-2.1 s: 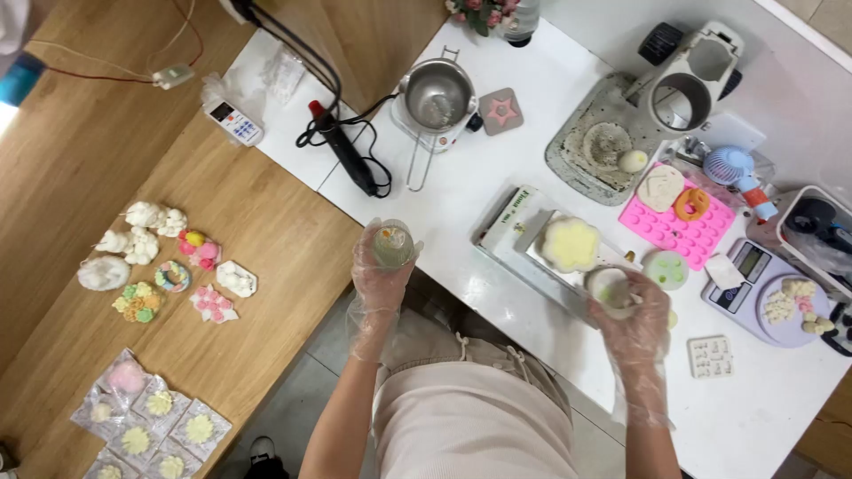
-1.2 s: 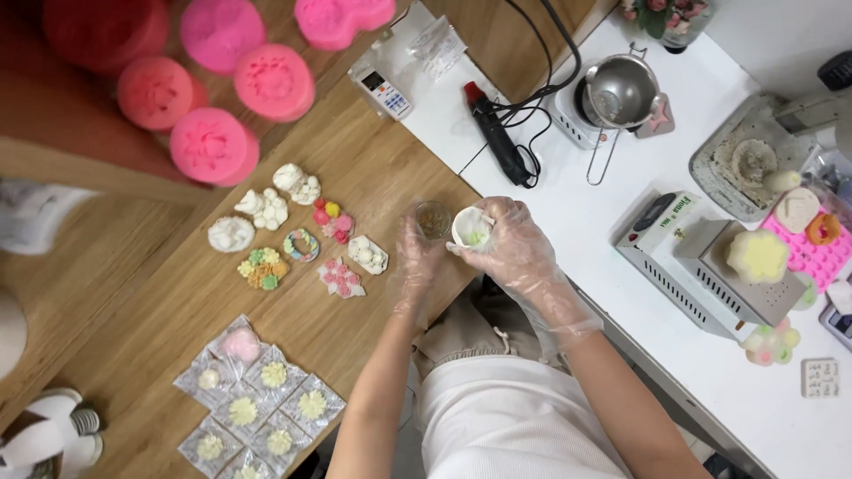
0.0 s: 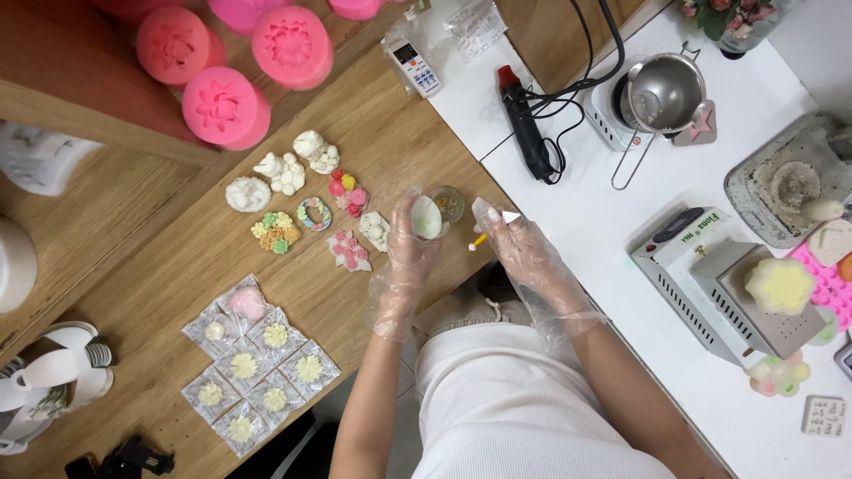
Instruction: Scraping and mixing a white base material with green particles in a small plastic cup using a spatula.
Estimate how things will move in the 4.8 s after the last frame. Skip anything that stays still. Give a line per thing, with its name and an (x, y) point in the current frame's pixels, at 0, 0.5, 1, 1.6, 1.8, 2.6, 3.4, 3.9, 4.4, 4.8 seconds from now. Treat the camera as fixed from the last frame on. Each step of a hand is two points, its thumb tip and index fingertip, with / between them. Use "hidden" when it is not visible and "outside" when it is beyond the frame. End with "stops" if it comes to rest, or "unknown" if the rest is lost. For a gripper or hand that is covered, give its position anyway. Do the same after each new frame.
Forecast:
small white cup: (425, 217) (437, 211) stops
yellow-handled spatula with white tips: (490, 233) (499, 223) (482, 241) (469, 233) (470, 232) (467, 225) (461, 224) (460, 234) (465, 225) (459, 227)
left hand: (444, 226)/(416, 191) (442, 222)/(432, 185) (443, 229)/(443, 188) (446, 224)/(436, 188) (446, 223)/(435, 188) (441, 222)/(424, 186) (440, 221)/(428, 184) stops
right hand: (492, 239)/(490, 217) (504, 211)/(497, 224) (480, 243)/(484, 237) (472, 239)/(473, 232) (469, 236)/(471, 236) (465, 231)/(477, 243) (464, 230)/(469, 238) (461, 237)/(459, 244) (466, 231)/(470, 241) (464, 234)/(465, 237)

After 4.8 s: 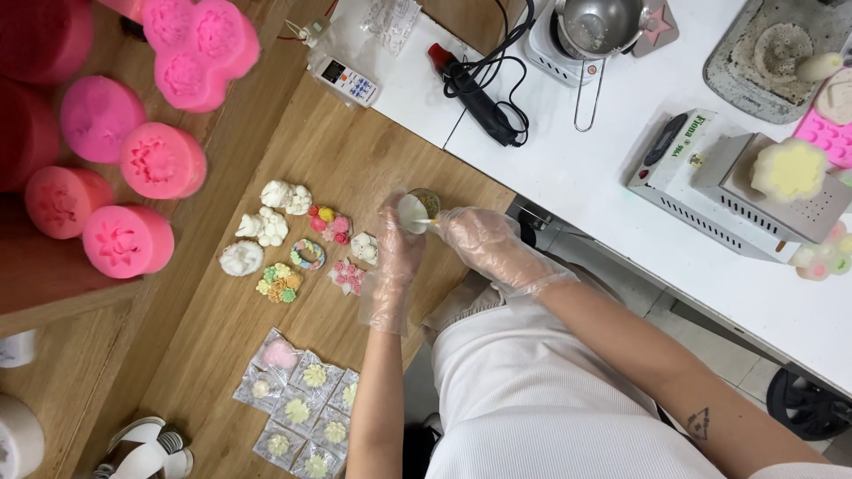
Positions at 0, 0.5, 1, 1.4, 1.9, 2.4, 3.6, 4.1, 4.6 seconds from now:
left hand: (417, 230)/(400, 191) (418, 226)/(401, 191) (414, 222)/(402, 193) (415, 223)/(400, 194) (413, 217)/(402, 194) (407, 211)/(402, 193) (411, 217)/(398, 195) (422, 216)/(390, 191) (442, 227)/(402, 194)
right hand: (440, 228)/(444, 230) (440, 226)/(446, 228) (444, 233)/(454, 233) (447, 228)/(450, 228) (442, 237)/(456, 237) (442, 230)/(456, 232) (432, 242)/(447, 244) (433, 244)/(444, 244) (436, 232)/(448, 233)

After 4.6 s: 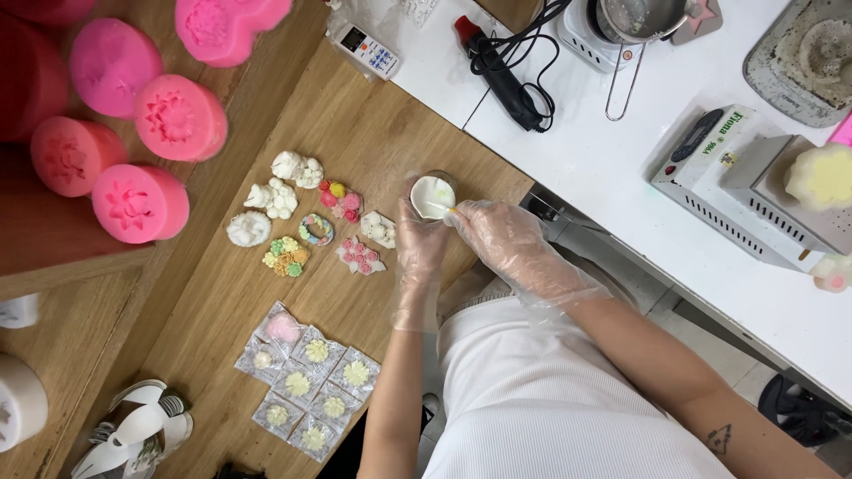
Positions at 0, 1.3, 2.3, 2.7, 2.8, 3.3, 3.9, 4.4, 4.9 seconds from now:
left hand: (459, 212)/(420, 175) (437, 205)/(425, 179) (440, 223)/(416, 182) (381, 188)/(405, 180) (387, 192)/(401, 173) (388, 176)/(413, 179) (389, 174)/(413, 180) (395, 175)/(419, 180) (404, 179)/(425, 183)
right hand: (453, 216)/(465, 219) (458, 212)/(465, 211) (471, 208)/(469, 198) (470, 220)/(473, 212) (461, 224)/(472, 222) (462, 223)/(475, 228) (454, 215)/(474, 222) (454, 223)/(467, 229) (461, 228)/(480, 238)

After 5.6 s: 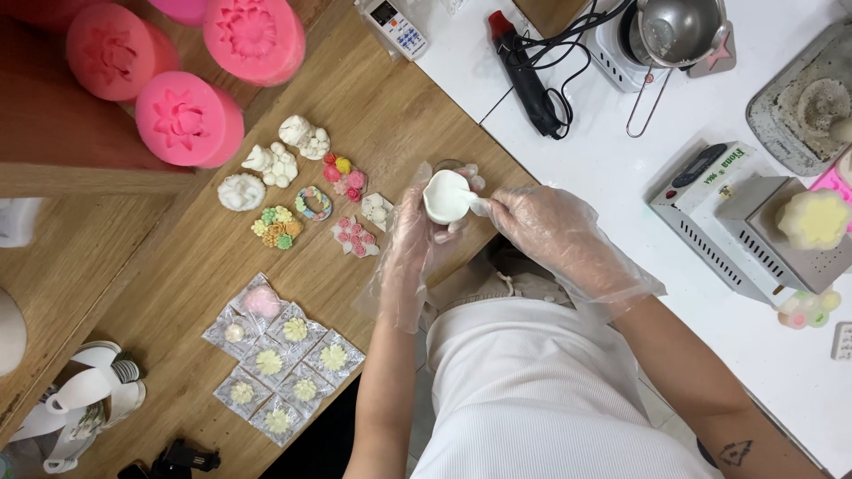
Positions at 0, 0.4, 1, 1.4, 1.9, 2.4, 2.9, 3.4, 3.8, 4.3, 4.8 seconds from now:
small white cup: (446, 197) (451, 201) (455, 195) (459, 193) (464, 193) (461, 195) (463, 192) (455, 189) (460, 184) (452, 184) (459, 187)
yellow-handled spatula with white tips: (479, 202) (483, 192) (486, 180) (486, 194) (490, 187) (484, 196) (484, 199) (492, 195) (488, 192) (485, 197) (479, 195)
left hand: (423, 174)/(466, 173) (430, 169)/(478, 175) (434, 165)/(451, 173) (433, 166)/(465, 168) (436, 166)/(463, 172) (431, 170)/(472, 170) (430, 166)/(457, 154) (423, 158)/(458, 156) (429, 152)/(466, 150) (420, 170)/(450, 165) (418, 185)/(464, 164)
right hand: (490, 206)/(504, 211) (495, 202)/(509, 201) (499, 189)/(516, 182) (493, 194)/(516, 201) (508, 191)/(517, 190) (492, 198)/(513, 206) (498, 205)/(507, 206) (500, 199)/(519, 207) (496, 194)/(509, 203) (493, 204)/(514, 213) (482, 200)/(491, 207)

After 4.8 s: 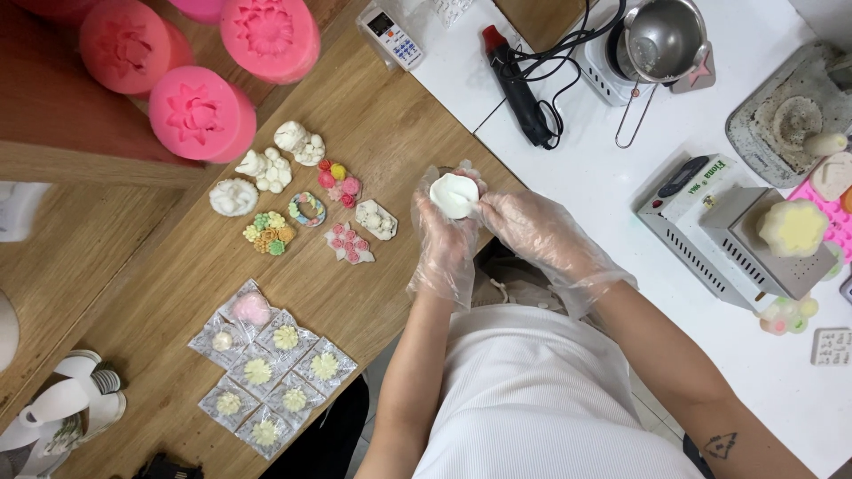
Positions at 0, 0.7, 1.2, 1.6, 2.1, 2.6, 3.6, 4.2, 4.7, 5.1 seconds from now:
small white cup: (454, 196) (457, 194) (458, 194) (459, 195) (453, 199) (449, 196) (452, 189) (421, 193) (421, 253) (432, 236)
left hand: (413, 193)/(459, 172) (429, 175)/(461, 167) (431, 169)/(457, 173) (428, 176)/(463, 169) (433, 179)/(453, 175) (430, 168)/(454, 170) (430, 158)/(453, 165) (404, 163)/(424, 166) (411, 223)/(429, 227) (422, 209)/(438, 195)
right hand: (479, 207)/(487, 215) (481, 202)/(492, 213) (483, 206)/(497, 221) (478, 207)/(490, 221) (473, 215)/(492, 231) (471, 213)/(488, 223) (482, 204)/(498, 223) (485, 192)/(477, 221) (466, 208)/(475, 201) (467, 212)/(476, 212)

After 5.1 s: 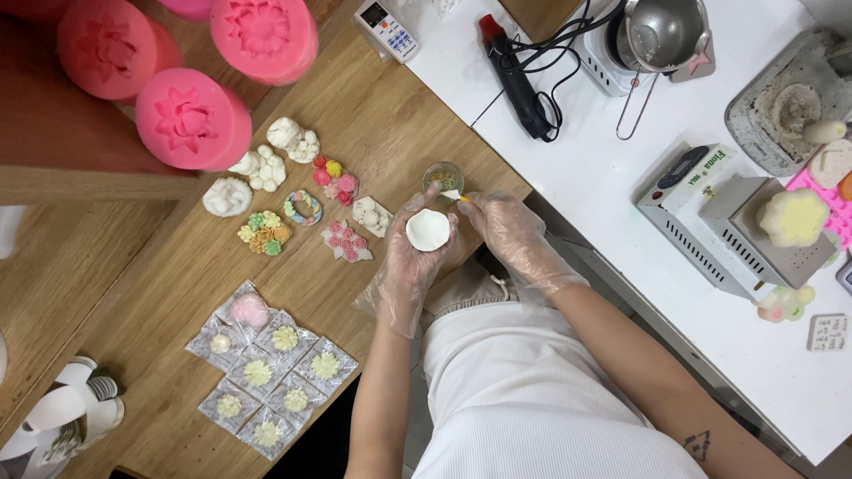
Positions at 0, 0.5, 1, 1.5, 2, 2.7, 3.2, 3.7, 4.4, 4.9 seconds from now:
small white cup: (427, 230) (422, 225) (422, 222) (422, 225) (421, 223) (421, 225) (417, 229) (417, 206) (421, 201) (408, 206)
yellow-handled spatula with white tips: (461, 198) (465, 202) (475, 201) (463, 183) (468, 195) (495, 199) (468, 227) (456, 223) (461, 203) (466, 202)
left hand: (416, 203)/(432, 188) (409, 206)/(424, 183) (408, 201)/(425, 181) (411, 199)/(425, 185) (408, 196)/(425, 185) (405, 198)/(426, 192) (375, 221)/(405, 212) (374, 200)/(396, 196) (388, 193)/(403, 192) (372, 188)/(385, 183)
right hand: (463, 205)/(471, 205) (470, 210)/(474, 206) (480, 213)/(485, 205) (476, 198)/(468, 174) (497, 214)/(474, 188) (509, 214)/(498, 185) (486, 243)/(466, 214) (477, 240)/(454, 211) (480, 226)/(465, 197) (473, 214)/(459, 210)

